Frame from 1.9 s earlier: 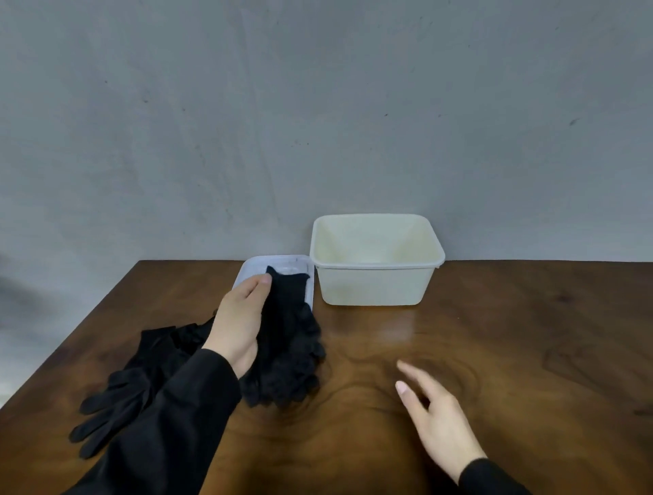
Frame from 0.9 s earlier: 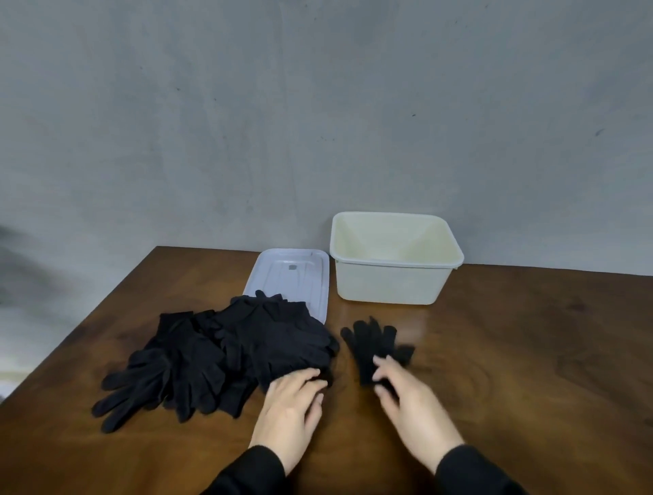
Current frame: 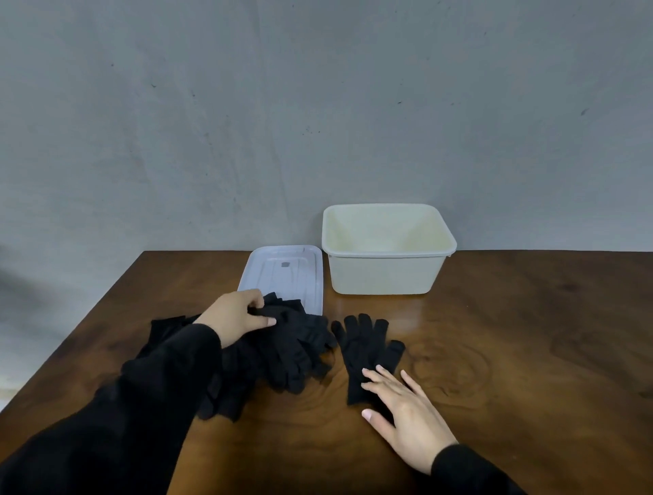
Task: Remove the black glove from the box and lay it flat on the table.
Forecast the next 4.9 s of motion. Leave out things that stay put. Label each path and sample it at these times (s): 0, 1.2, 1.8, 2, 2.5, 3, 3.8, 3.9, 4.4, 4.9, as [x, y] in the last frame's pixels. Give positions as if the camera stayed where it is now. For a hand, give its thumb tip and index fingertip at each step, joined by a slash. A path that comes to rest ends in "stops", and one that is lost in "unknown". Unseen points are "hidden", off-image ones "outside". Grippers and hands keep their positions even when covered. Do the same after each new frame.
black knit glove: [281, 332] [466, 359] [475, 339] [464, 304] [456, 354] [458, 305] [458, 356] stops
left hand: [275, 319]/[256, 315] [382, 403]/[380, 383] [382, 399]/[381, 381] [382, 400]/[381, 382] [384, 400]/[382, 379] [384, 400]/[382, 378] [386, 398]/[385, 378] [387, 398]/[386, 375] [356, 384]/[364, 367] [281, 309]/[273, 297]
right hand: [362, 407]/[358, 378] [493, 330]/[488, 329] [510, 295]/[489, 291] [491, 292]/[480, 279] [470, 414]/[474, 406] [483, 293]/[473, 284] [452, 392]/[445, 387] [446, 389]/[435, 379] [380, 396]/[373, 372] [384, 398]/[377, 383]

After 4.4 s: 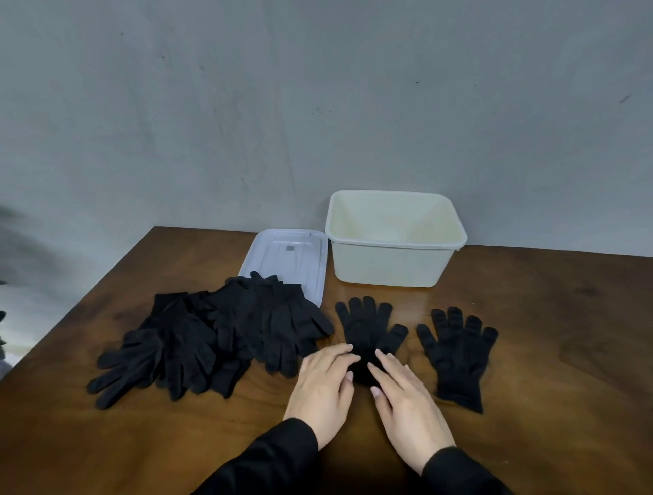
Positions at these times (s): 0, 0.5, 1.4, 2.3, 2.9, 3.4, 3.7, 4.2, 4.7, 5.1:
black knit glove: [289, 327] [292, 327] [315, 302] [362, 340] stops
black knit glove: hidden hidden hidden [285, 324] [285, 324] [285, 324] [289, 325] [340, 299] [434, 317] [440, 312]
left hand: [349, 374]/[358, 357] [281, 293]/[274, 281] [331, 281]/[341, 279] [306, 370]/[306, 358] [261, 304]/[261, 295] [276, 302]/[266, 298] [274, 307]/[267, 282] [332, 302]/[338, 283] [373, 389]/[377, 364] [371, 392]/[372, 362]
right hand: [373, 388]/[368, 362] [376, 390]/[372, 375] [371, 357]/[385, 317] [384, 376]/[377, 378] [366, 391]/[358, 371] [366, 391]/[360, 372] [367, 391]/[360, 371] [371, 335]/[377, 309] [453, 290]/[436, 291] [471, 322]/[455, 306]

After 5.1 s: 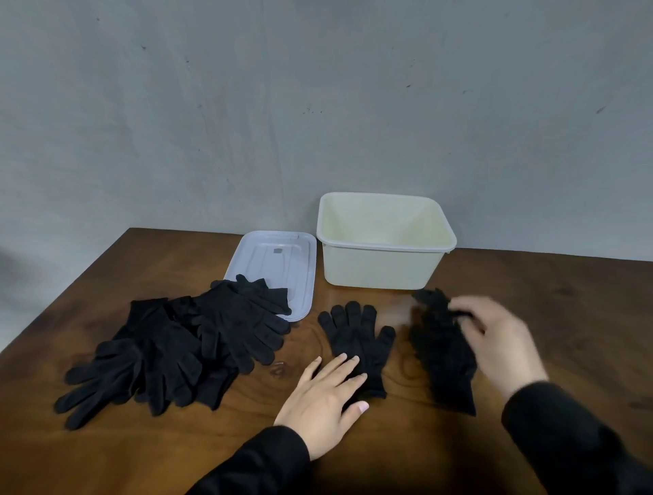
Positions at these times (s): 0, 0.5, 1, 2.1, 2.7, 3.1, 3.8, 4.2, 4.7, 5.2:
black knit glove: [441, 316] [435, 355] stops
black knit glove: hidden [245, 326] [245, 326] [244, 323] [238, 307] [326, 320] [337, 281] [337, 350] stops
black knit glove: hidden hidden hidden hidden hidden hidden hidden [242, 325] [242, 323] [261, 304]
left hand: [365, 397]/[365, 366] [364, 398]/[364, 367] [358, 392]/[359, 376] [217, 311]/[218, 284] [222, 267]/[220, 272] [321, 309]/[328, 302] [322, 397]/[330, 382] [317, 402]/[327, 399] [209, 294]/[196, 287] [253, 280]/[254, 277]
right hand: [464, 324]/[448, 308] [447, 400]/[444, 390] [394, 382]/[386, 370] [339, 402]/[335, 378] [339, 401]/[336, 377] [322, 330]/[341, 299] [349, 275]/[342, 266] [329, 405]/[326, 378] [322, 411]/[324, 381] [331, 396]/[333, 361]

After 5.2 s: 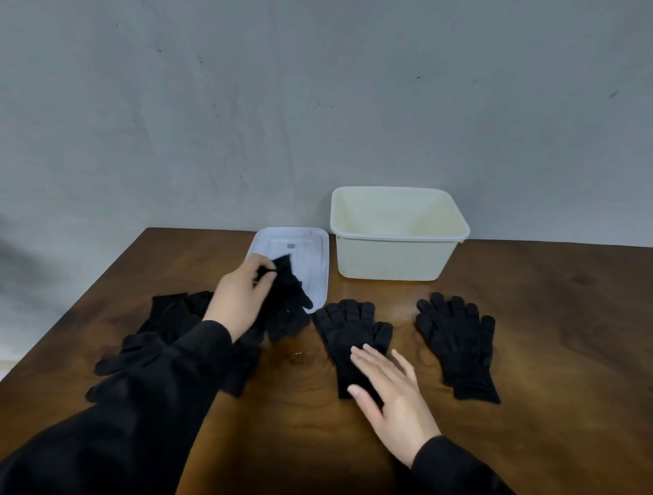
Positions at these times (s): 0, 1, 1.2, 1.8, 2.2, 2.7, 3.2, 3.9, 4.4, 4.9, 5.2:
black knit glove: [281, 294] [455, 339] stops
black knit glove: hidden [260, 295] [260, 295] [260, 295] [265, 292] [284, 291] [339, 334] [392, 276] [363, 259] [355, 341] [355, 341]
left hand: [272, 271]/[273, 269] [361, 373]/[363, 352] [362, 375]/[361, 357] [272, 320]/[275, 308] [264, 307]/[262, 297] [267, 273]/[287, 280] [335, 316]/[348, 311] [305, 355]/[308, 339] [304, 353]/[307, 337] [303, 355]/[307, 341] [281, 318]/[286, 316]
right hand: [352, 381]/[351, 349] [479, 363]/[460, 352] [464, 385]/[457, 381] [356, 394]/[349, 367] [357, 390]/[349, 366] [354, 392]/[350, 364] [365, 306]/[358, 308] [394, 274]/[388, 266] [382, 240]/[369, 236] [359, 392]/[354, 381] [349, 392]/[346, 365]

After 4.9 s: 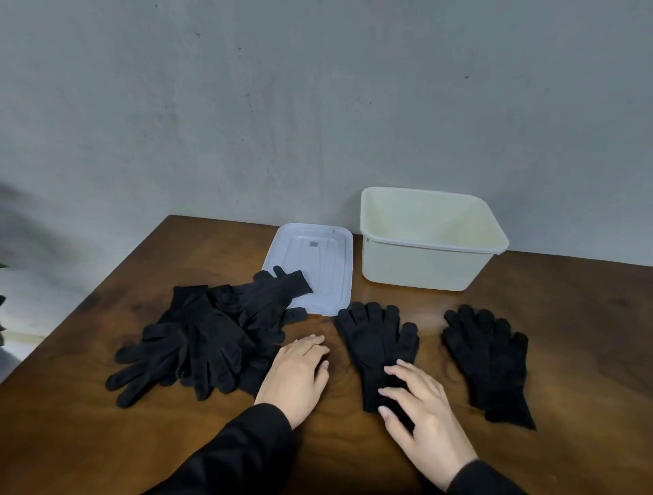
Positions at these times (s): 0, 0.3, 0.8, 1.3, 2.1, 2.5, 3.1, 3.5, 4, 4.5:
black knit glove: [270, 295] [270, 295] [277, 288] [337, 267] [501, 304] [501, 309] [483, 351] [485, 349] [497, 325] [491, 356]
left hand: [326, 359]/[329, 346] [306, 321]/[310, 318] [278, 290]/[273, 287] [319, 272]/[325, 277] [374, 370]/[370, 346] [373, 372]/[373, 351] [371, 374]/[370, 352] [371, 374]/[370, 354] [370, 374]/[370, 353] [373, 378]/[377, 363]
right hand: [385, 405]/[378, 392] [374, 405]/[370, 374] [377, 402]/[371, 375] [412, 357]/[406, 333] [523, 282]/[514, 282] [559, 278]/[525, 273] [499, 405]/[500, 387] [505, 383]/[508, 382] [523, 320]/[524, 324] [497, 397]/[491, 397]

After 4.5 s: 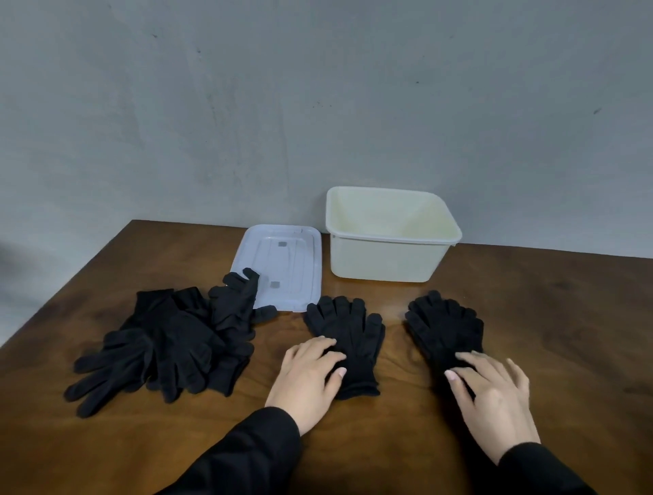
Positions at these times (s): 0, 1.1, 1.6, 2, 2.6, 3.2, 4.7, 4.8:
black knit glove: [233, 308] [231, 287] [283, 263] [344, 329] [353, 288] [345, 328] [360, 374] [360, 374]
black knit glove: hidden hidden [265, 329] [265, 329] [265, 329] [265, 329] [362, 317] [373, 323]
left hand: [341, 366]/[345, 352] [220, 252]/[225, 272] [265, 218]/[280, 245] [355, 297]/[344, 332] [369, 272]/[357, 271] [353, 375]/[355, 363] [363, 307]/[369, 299] [367, 310]/[374, 306]
right hand: [453, 374]/[450, 375] [344, 393]/[340, 366] [353, 388]/[351, 355] [332, 350]/[342, 307] [365, 307]/[365, 272] [365, 350]/[361, 333] [364, 340]/[359, 337] [392, 334]/[384, 334]

